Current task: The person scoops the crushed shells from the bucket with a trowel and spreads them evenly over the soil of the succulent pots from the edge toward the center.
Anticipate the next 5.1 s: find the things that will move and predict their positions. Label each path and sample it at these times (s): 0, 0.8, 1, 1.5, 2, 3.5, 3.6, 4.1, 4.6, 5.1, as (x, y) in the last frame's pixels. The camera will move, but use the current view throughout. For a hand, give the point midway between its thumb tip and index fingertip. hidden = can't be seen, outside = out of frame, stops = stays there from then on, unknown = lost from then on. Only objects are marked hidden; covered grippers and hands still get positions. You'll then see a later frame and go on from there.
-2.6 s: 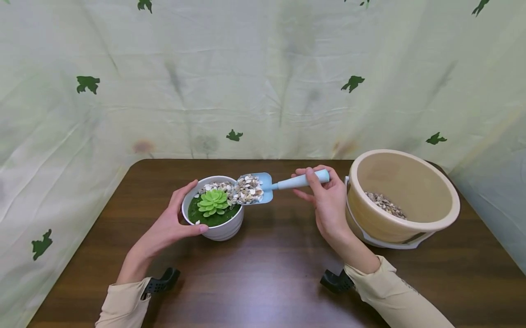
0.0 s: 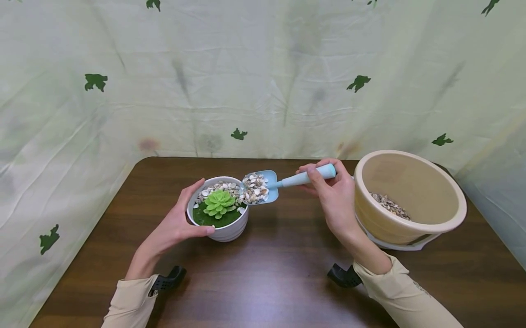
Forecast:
right hand: (304, 168) (300, 166) (301, 166) (301, 165) (302, 164) (294, 164) stops

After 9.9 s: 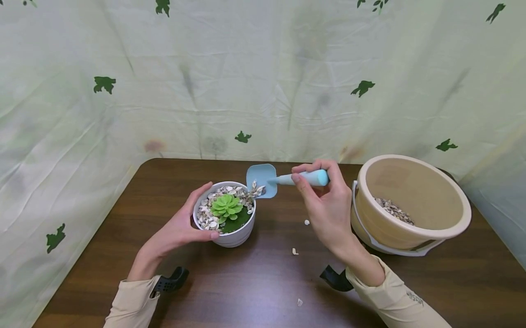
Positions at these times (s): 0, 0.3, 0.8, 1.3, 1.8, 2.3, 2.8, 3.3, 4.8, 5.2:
light blue trowel: (282, 179) (281, 180) (279, 181) (281, 182) (282, 184) (279, 186) (276, 189) (281, 182) (369, 167) (403, 167)
left hand: (207, 208) (208, 208) (209, 209) (208, 207) (210, 206) (207, 205) (206, 206) (205, 206) (196, 253) (223, 266)
right hand: (292, 176) (291, 176) (288, 180) (291, 181) (292, 184) (288, 191) (286, 200) (300, 185) (403, 151) (444, 149)

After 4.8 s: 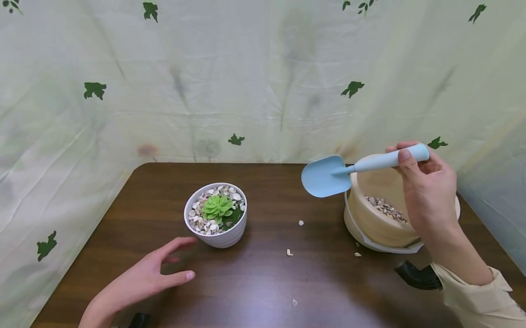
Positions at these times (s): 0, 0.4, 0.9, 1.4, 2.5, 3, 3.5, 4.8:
light blue trowel: (358, 167) (392, 165) (424, 163) (427, 167) (398, 181) (393, 193) (396, 194) hidden
left hand: (190, 256) (217, 268) (260, 253) (302, 234) (359, 186) (358, 186) (358, 187) (347, 192)
right hand: (390, 150) (430, 147) (471, 143) (455, 144) (397, 169) (389, 174) (400, 169) unknown

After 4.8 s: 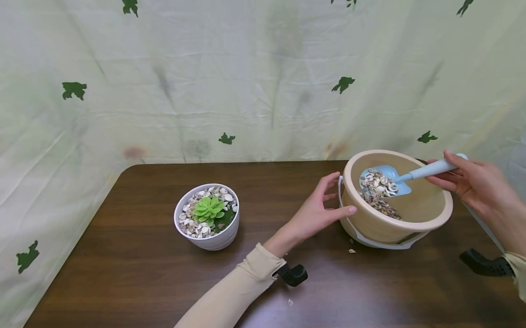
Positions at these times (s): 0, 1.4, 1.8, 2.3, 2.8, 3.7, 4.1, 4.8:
light blue trowel: hidden (370, 174) (354, 176) (334, 179) (306, 186) (274, 193) (271, 192) (271, 189)
left hand: (340, 189) (280, 238) (256, 250) (211, 265) (166, 246) (188, 209) stops

